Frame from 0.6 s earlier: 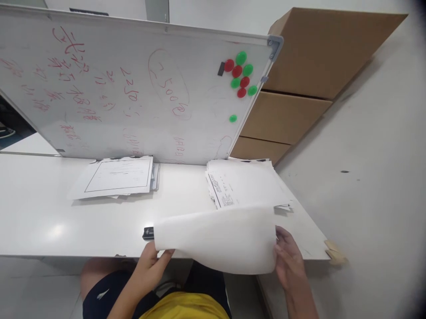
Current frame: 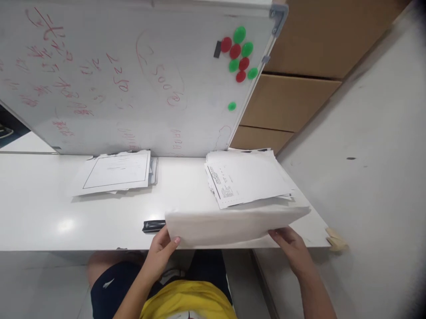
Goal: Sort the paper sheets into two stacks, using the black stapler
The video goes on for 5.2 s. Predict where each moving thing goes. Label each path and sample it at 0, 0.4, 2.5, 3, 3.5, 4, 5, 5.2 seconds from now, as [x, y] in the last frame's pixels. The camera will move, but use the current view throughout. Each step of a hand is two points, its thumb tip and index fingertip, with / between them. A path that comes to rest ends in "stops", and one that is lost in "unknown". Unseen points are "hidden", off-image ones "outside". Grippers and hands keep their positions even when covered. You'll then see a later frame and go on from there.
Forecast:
black stapler: [155, 226] [169, 225] [151, 227] stops
large white paper sheets: [233, 228] [230, 248] [245, 181] stops
printed sheet with black border: [113, 172] [113, 172] [140, 194] [210, 239] [201, 252] [204, 254] [224, 232] [221, 234]
left hand: [179, 235]/[182, 226] [168, 232]/[173, 215] [159, 223]/[168, 220] [139, 187]/[138, 173] [127, 186]/[124, 191] [129, 186]/[131, 181] [121, 190]/[129, 186] [126, 191]/[132, 185]
right hand: [264, 230]/[265, 226] [267, 245]/[263, 238] [216, 206]/[213, 197] [247, 244]/[266, 220] [240, 262]/[236, 242] [244, 258]/[238, 245] [260, 243]/[259, 233] [258, 244]/[257, 234]

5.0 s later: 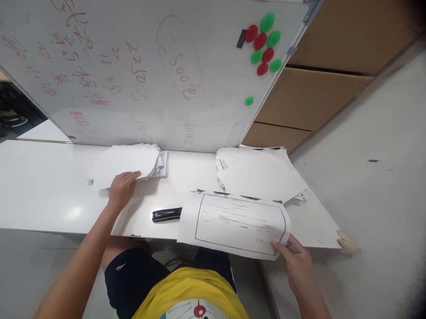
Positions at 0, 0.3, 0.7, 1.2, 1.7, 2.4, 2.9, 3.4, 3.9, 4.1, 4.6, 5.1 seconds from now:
black stapler: [168, 214] [168, 214] [168, 214] [168, 214] [168, 214] [175, 216] [177, 214] [175, 213] [161, 212] stops
printed sheet with black border: [236, 225] [232, 226] [232, 227] [216, 228] [227, 233] [238, 247] [226, 247] [255, 197] [253, 174] [256, 169] [257, 166] [264, 165]
small white paper sheet: [125, 165] [125, 164] [129, 164] [229, 230] [238, 234] [245, 247] [233, 248] [262, 199] [259, 175] [261, 168] [263, 166] [269, 164]
left hand: [136, 179]/[142, 176] [140, 180]/[145, 175] [143, 179]/[149, 172] [244, 260]/[252, 246] [189, 228]/[194, 209] [175, 217]/[177, 209] [174, 218]/[182, 210] [171, 220]/[181, 209] [263, 211]/[270, 201] [236, 189]/[247, 183] [236, 189]/[242, 171] [239, 185]/[227, 163]
right hand: [271, 238]/[270, 229] [270, 238]/[268, 230] [269, 239]/[267, 230] [259, 238]/[252, 229] [263, 238]/[257, 232] [268, 244]/[270, 237] [259, 245]/[258, 234] [286, 199]/[286, 189] [289, 183]/[285, 169] [266, 198]/[266, 179] [244, 188]/[247, 169] [271, 176]/[273, 166]

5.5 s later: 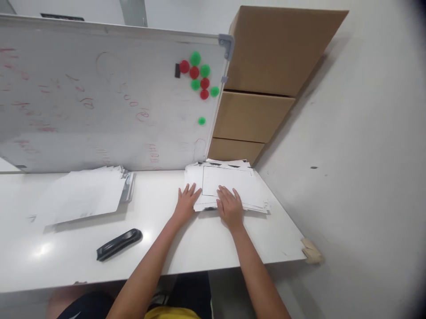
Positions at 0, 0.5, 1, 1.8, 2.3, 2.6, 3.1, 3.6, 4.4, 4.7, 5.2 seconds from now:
black stapler: [119, 245] [119, 245] [119, 245] [119, 245] [119, 245] [119, 245] [119, 245] [119, 245] [124, 243] [136, 241] [136, 243]
printed sheet with black border: [226, 187] [218, 193] stops
small white paper sheet: [230, 186] [223, 192] stops
small faintly printed sheet: [88, 196] [80, 202] [140, 250] [176, 242] [175, 241] [174, 249] [171, 269] [184, 245] [175, 265] [169, 250] [176, 246]
small blank white sheet: hidden hidden [58, 205] [66, 206] [77, 207] [119, 277] [161, 254] [180, 243] [170, 266] [165, 252] [171, 248]
left hand: [198, 209]/[203, 191] [100, 213]/[106, 197] [154, 274]/[163, 254] [82, 222]/[93, 212] [98, 218]/[108, 206] [142, 305]/[155, 293] [160, 295]/[166, 272] [148, 250]/[152, 246] [118, 263]/[123, 250] [128, 249]/[130, 241] [127, 251]/[129, 242]
right hand: [218, 198]/[215, 190] outside/[151, 318] [171, 254]/[165, 243] [194, 238]/[193, 232] [191, 239]/[192, 230] unknown

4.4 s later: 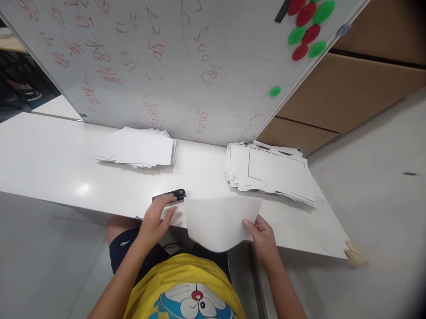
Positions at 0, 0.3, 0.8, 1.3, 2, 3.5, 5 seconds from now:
black stapler: [170, 196] [174, 197] [174, 199] [173, 200] [176, 199] [178, 199] [167, 200]
small faintly printed sheet: [221, 222] [214, 210] [222, 208] [212, 214] [215, 215] [219, 215] [211, 210]
small blank white sheet: [221, 222] [214, 210] [222, 208] [212, 214] [215, 215] [218, 216] [208, 212]
left hand: [175, 208]/[177, 199] [174, 201]/[175, 195] [174, 202]/[175, 195] [174, 202]/[174, 195] [185, 203]/[183, 198] [185, 203]/[184, 197] [192, 191]/[196, 180]
right hand: [243, 219]/[240, 213] [238, 211]/[236, 207] [242, 210]/[241, 204] [234, 214]/[233, 208] [237, 215]/[234, 210] [241, 215]/[238, 209] [230, 215]/[226, 210]

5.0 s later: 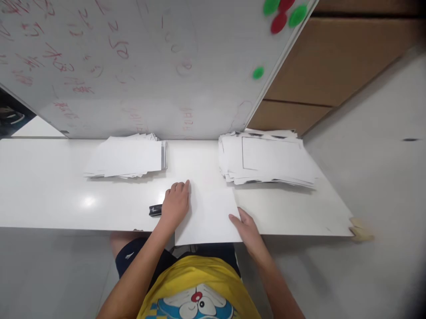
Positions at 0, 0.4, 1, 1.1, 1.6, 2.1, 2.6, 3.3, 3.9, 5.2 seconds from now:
small faintly printed sheet: [208, 214] [261, 169] [257, 162] [257, 162] hidden hidden hidden hidden hidden hidden
small blank white sheet: [208, 214] [260, 170] [262, 157] stops
hole-punched white sheet: [132, 155] [132, 155] [134, 168] [145, 171] [180, 186] [196, 200] [197, 198] [183, 213] [213, 211] [242, 215]
hole-punched white sheet: hidden hidden hidden hidden hidden [178, 179] [182, 173] [171, 175] [158, 164] [217, 187]
left hand: [188, 195]/[190, 183] [164, 180]/[168, 172] [140, 184]/[148, 172] [145, 186]/[156, 175] [167, 200]/[167, 182] [154, 189]/[154, 184] [163, 189]/[158, 194] [163, 187]/[162, 195] [133, 174]/[135, 175] [196, 202]/[201, 200]
right hand: [229, 214]/[224, 209] [288, 163]/[287, 160] [232, 188]/[230, 183] [212, 188]/[208, 187] [198, 189]/[198, 182] [207, 182]/[207, 177] [213, 184]/[213, 177] [209, 192]/[209, 185] [239, 187]/[235, 185] [272, 196]/[274, 198]

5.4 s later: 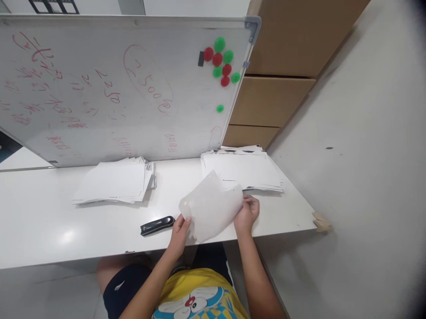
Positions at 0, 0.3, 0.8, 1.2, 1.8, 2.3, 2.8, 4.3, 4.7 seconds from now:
black stapler: [157, 226] [157, 226] [157, 226] [164, 222] [163, 223] [163, 223] [164, 222] [148, 231] [148, 231]
hole-punched white sheet: [223, 208] [214, 212] [210, 212] [204, 224] [204, 226] [201, 232] [196, 235] [233, 172] [233, 172]
hole-punched white sheet: [206, 207] [213, 212] [210, 212] [204, 224] [204, 226] [201, 232] [196, 235] [233, 172] [233, 172]
white paper sheet: [113, 181] [113, 181] [113, 181] [113, 181] [113, 181] [113, 181] [113, 181] [111, 183] [155, 197]
left hand: [190, 217]/[194, 211] [196, 217]/[201, 213] [190, 223]/[192, 220] [167, 226]/[170, 218] [166, 225]/[169, 218] [165, 225]/[169, 216] [166, 225]/[173, 215] [139, 197]/[130, 185] [144, 212]/[149, 202]
right hand: [244, 201]/[246, 203] [239, 195]/[240, 190] [227, 210]/[227, 208] [225, 228]/[224, 226] [227, 232]/[225, 230] [222, 236]/[221, 235] [217, 238]/[215, 236] [220, 207]/[215, 201] [200, 219]/[198, 208]

